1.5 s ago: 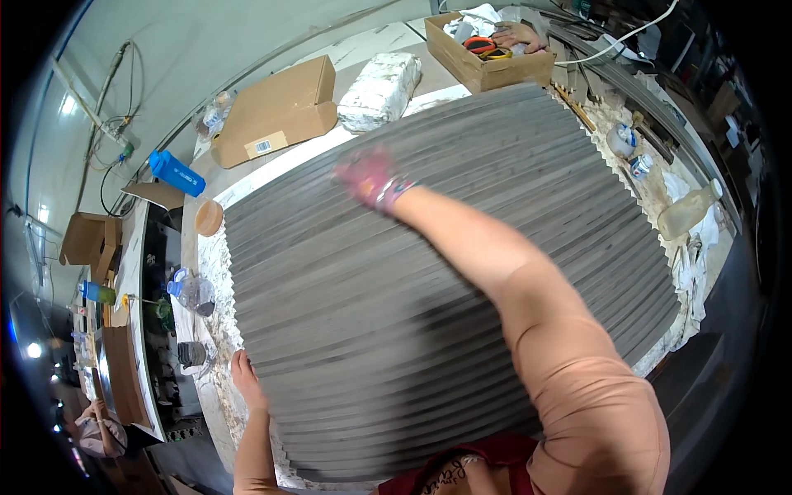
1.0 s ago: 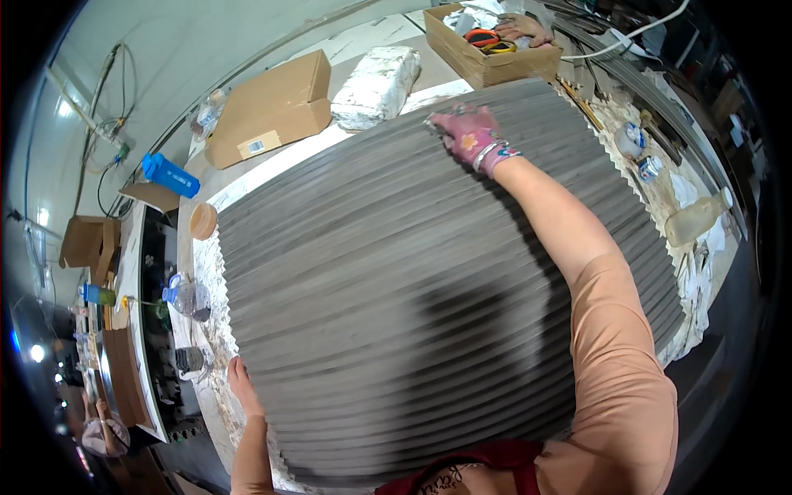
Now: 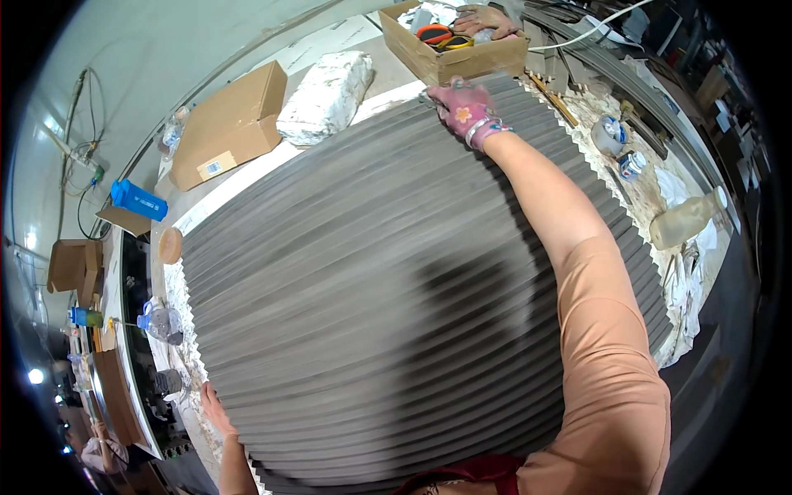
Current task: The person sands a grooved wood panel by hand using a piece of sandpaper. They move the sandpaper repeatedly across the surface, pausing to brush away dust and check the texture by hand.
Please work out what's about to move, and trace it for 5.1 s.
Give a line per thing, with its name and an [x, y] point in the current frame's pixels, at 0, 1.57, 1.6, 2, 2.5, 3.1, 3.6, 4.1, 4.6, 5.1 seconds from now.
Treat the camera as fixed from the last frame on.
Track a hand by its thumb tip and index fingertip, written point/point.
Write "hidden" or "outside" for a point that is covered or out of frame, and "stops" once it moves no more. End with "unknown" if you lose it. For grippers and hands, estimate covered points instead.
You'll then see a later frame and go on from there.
folded piece of sandpaper: [431, 98] [588, 112] [589, 109] [545, 114] [564, 100] [582, 132] [575, 143] [599, 169] [609, 190] [594, 224]
right hand: [447, 102]/[447, 93] [569, 123]/[565, 110] [574, 119]/[571, 104] [562, 121]/[555, 103] [563, 101]/[559, 92] [584, 139]/[582, 127] [590, 150]/[584, 133] [613, 186]/[611, 164] [627, 208]/[622, 187] [635, 207]/[637, 196]

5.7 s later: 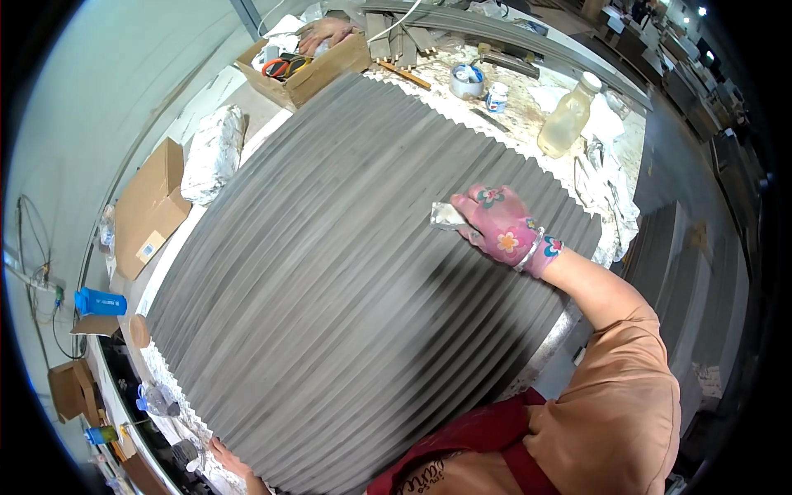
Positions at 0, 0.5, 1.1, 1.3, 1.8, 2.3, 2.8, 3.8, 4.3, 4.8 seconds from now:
folded piece of sandpaper: [447, 217] [482, 117] [287, 314] [375, 152] [255, 229] [322, 151] [178, 315] [179, 363] [326, 178] [171, 352]
right hand: [465, 226]/[453, 198] [492, 132]/[489, 115] [315, 302]/[295, 295] [378, 170]/[363, 150] [265, 224]/[257, 215] [342, 155]/[322, 142] [193, 316]/[183, 304] [187, 361]/[185, 356] [339, 190]/[320, 174] [188, 355]/[176, 347]

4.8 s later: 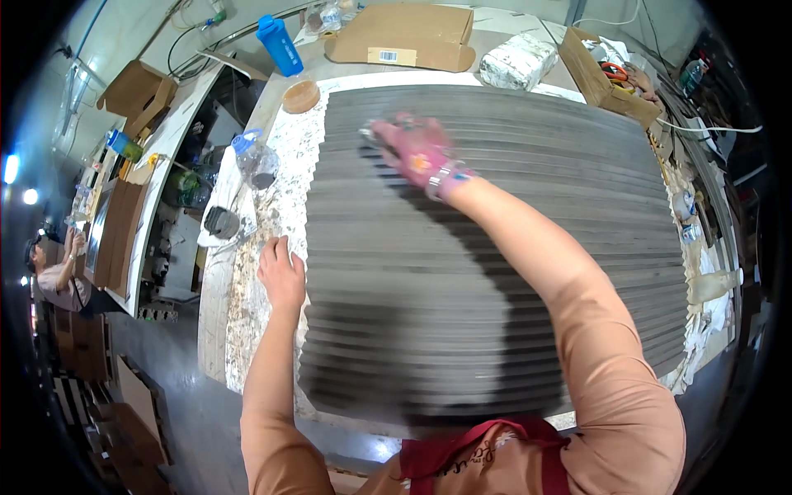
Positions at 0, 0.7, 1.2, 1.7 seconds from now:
folded piece of sandpaper: [371, 134] [422, 100] [601, 123] [610, 129]
right hand: [388, 153]/[381, 136] [426, 115]/[428, 102] [589, 121]/[591, 117] [607, 139]/[609, 125]

